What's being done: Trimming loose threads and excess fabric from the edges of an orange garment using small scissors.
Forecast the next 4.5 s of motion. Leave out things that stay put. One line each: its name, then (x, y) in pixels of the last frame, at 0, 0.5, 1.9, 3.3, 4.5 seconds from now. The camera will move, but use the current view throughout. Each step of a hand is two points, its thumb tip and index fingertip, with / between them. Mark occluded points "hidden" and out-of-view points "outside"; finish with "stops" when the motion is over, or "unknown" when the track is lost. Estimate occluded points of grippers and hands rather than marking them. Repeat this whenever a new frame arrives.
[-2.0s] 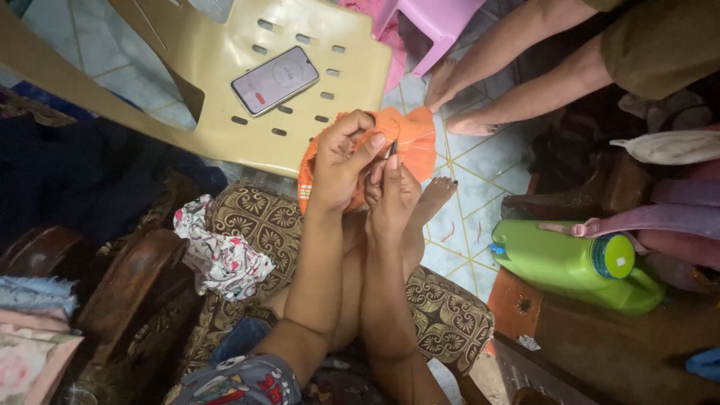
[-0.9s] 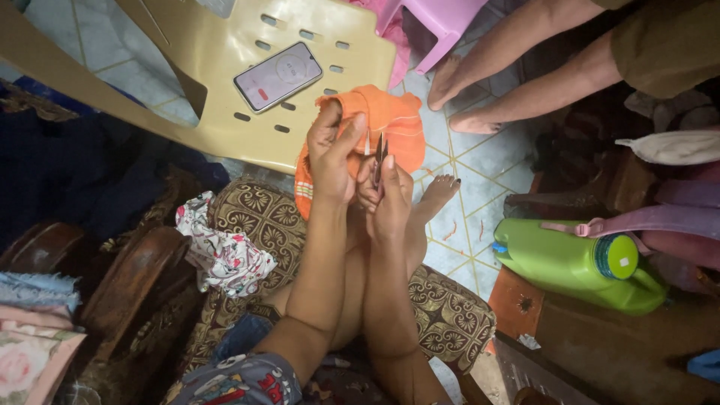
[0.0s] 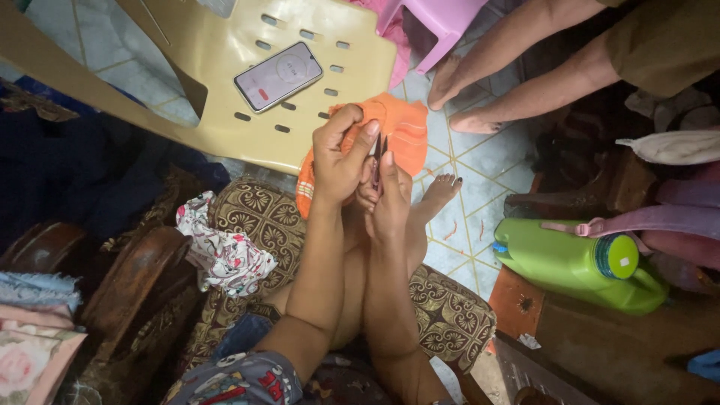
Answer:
orange garment: (380, 129) (388, 131) (364, 140) (382, 152) (389, 133)
small pink-handled scissors: (379, 163) (387, 154) (421, 167) (444, 179) (390, 170)
left hand: (373, 120)/(368, 133) (383, 135)/(377, 139) (417, 141)/(386, 151) (423, 159)/(405, 156) (377, 127)/(387, 131)
right hand: (396, 155)/(363, 179) (398, 158)/(371, 181) (407, 154)/(400, 158) (431, 158)/(427, 165) (414, 165)/(374, 175)

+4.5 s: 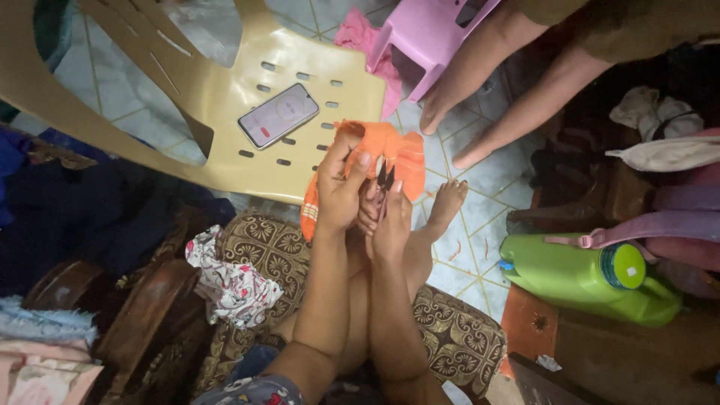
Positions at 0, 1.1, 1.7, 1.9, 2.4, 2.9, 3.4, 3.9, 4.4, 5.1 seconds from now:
orange garment: (377, 155) (383, 162) (390, 162) (392, 162) (392, 163) (377, 161) (354, 169) (369, 171) (380, 154) (379, 156)
small pink-handled scissors: (384, 189) (397, 182) (401, 183) (400, 183) (398, 184) (405, 197) (419, 192) (435, 189) (377, 185) (377, 184)
left hand: (365, 151)/(375, 154) (387, 164)/(391, 169) (388, 169)/(392, 174) (388, 171)/(393, 174) (385, 169)/(390, 174) (380, 168)/(371, 177) (404, 174)/(368, 179) (379, 150)/(366, 172) (364, 148)/(364, 157) (363, 150)/(372, 154)
right hand: (406, 183)/(369, 195) (415, 183)/(383, 195) (411, 184)/(386, 198) (417, 184)/(386, 196) (403, 182)/(378, 197) (433, 186)/(396, 193) (394, 179)/(397, 183) (409, 179)/(418, 184) (396, 175)/(359, 194) (394, 175)/(361, 196)

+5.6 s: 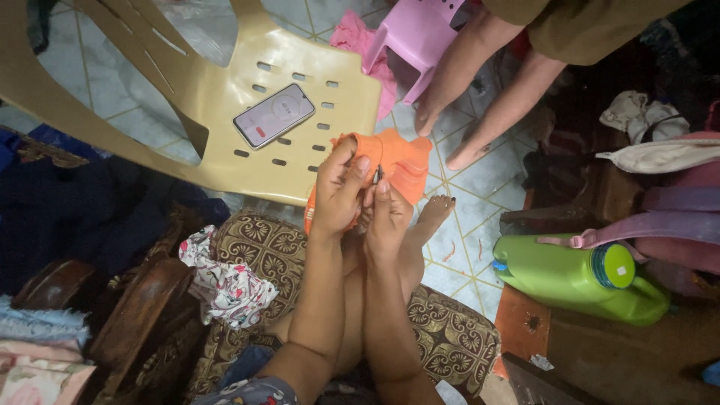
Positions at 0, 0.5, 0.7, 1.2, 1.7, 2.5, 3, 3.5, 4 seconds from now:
orange garment: (380, 160) (380, 159) (382, 160) (381, 161) (381, 160) (377, 158) (377, 160) (362, 164) (345, 177)
small pink-handled scissors: (377, 180) (378, 181) (378, 180) (377, 181) (374, 186) (375, 184) (376, 182) (416, 196) (404, 188)
left hand: (365, 163)/(368, 156) (368, 154)/(371, 170) (365, 156)/(369, 172) (366, 160)/(371, 176) (356, 154)/(369, 164) (359, 154)/(358, 167) (362, 156)/(362, 167) (372, 169)/(365, 186) (379, 168)/(358, 185)
right hand: (388, 183)/(364, 205) (391, 185)/(364, 205) (389, 184)/(364, 204) (388, 183)/(362, 205) (390, 183)/(358, 205) (390, 182)/(359, 203) (387, 185)/(360, 203) (403, 183)/(399, 194) (386, 174)/(388, 179)

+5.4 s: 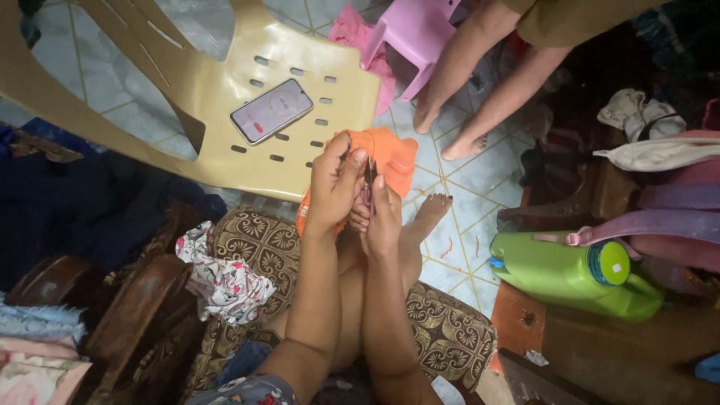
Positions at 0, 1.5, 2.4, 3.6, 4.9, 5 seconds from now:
small pink-handled scissors: (369, 183) (370, 178) (370, 177) (373, 180) (379, 177) (382, 176)
left hand: (360, 143)/(359, 163) (356, 140)/(355, 163) (358, 151)/(359, 171) (366, 162)/(355, 157) (375, 149)/(373, 161) (377, 150)/(372, 162)

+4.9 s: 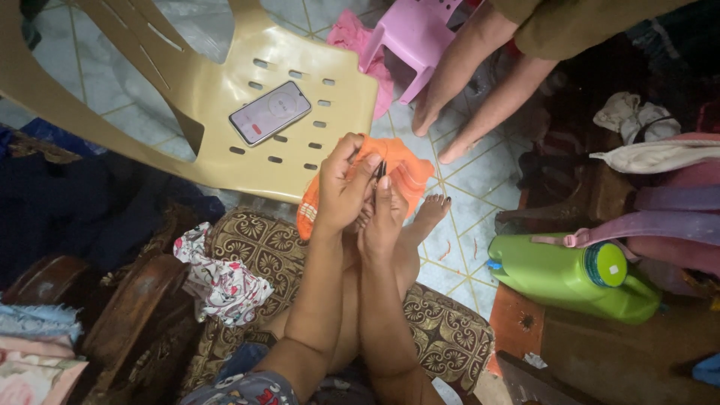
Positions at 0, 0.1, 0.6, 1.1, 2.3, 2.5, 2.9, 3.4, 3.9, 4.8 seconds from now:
orange garment: (377, 166) (376, 166) (376, 162) (358, 184) (369, 166) (366, 167) (370, 148) stops
small pink-handled scissors: (380, 178) (383, 177) (379, 179) (406, 200) (421, 188) (420, 188) (377, 191) (370, 181) (374, 177) (376, 177)
left hand: (377, 150)/(375, 162) (379, 152)/(374, 163) (374, 150)/(371, 155) (419, 165)/(414, 166) (397, 179)/(385, 172) (398, 174)/(384, 172) (362, 148)/(358, 158) (362, 150)/(362, 159) (373, 153)/(370, 165) (366, 153)/(364, 169)
right hand: (391, 179)/(365, 198) (395, 181)/(368, 198) (392, 180)/(361, 196) (417, 188)/(400, 182) (405, 177)/(405, 176) (407, 177)/(401, 182) (400, 183)/(362, 198) (387, 175)/(357, 195) (387, 175)/(364, 197) (390, 176)/(363, 197)

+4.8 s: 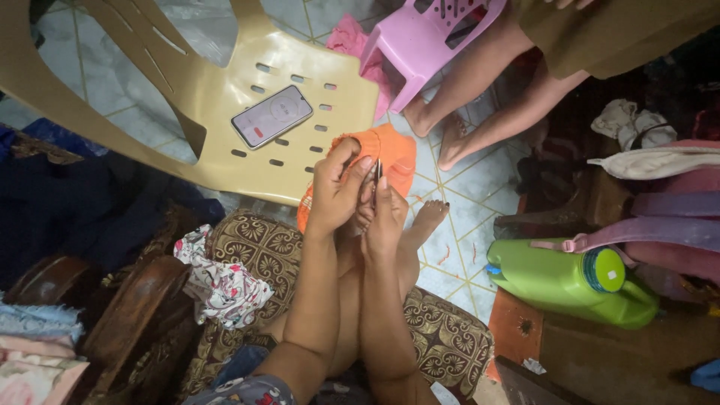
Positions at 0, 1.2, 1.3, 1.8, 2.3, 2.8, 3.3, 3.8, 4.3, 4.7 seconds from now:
orange garment: (375, 155) (362, 169) (359, 169) (366, 165) (362, 173) (366, 155) (373, 158) stops
small pink-handled scissors: (377, 180) (409, 186) (412, 187) (399, 188) (415, 196) (394, 192) (374, 191) (369, 188) stops
left hand: (368, 156)/(366, 172) (384, 180)/(366, 190) (386, 176)/(367, 186) (388, 177)/(367, 184) (393, 175)/(378, 183) (372, 151)/(352, 161) (358, 145)/(352, 154) (362, 151)/(359, 157) (363, 154)/(364, 161) (357, 152)/(359, 156)
right hand: (391, 179)/(364, 200) (387, 175)/(393, 181) (388, 175)/(393, 179) (385, 181)/(385, 184) (401, 181)/(396, 187) (351, 193)/(369, 179) (393, 180)/(356, 197) (387, 178)/(357, 201) stops

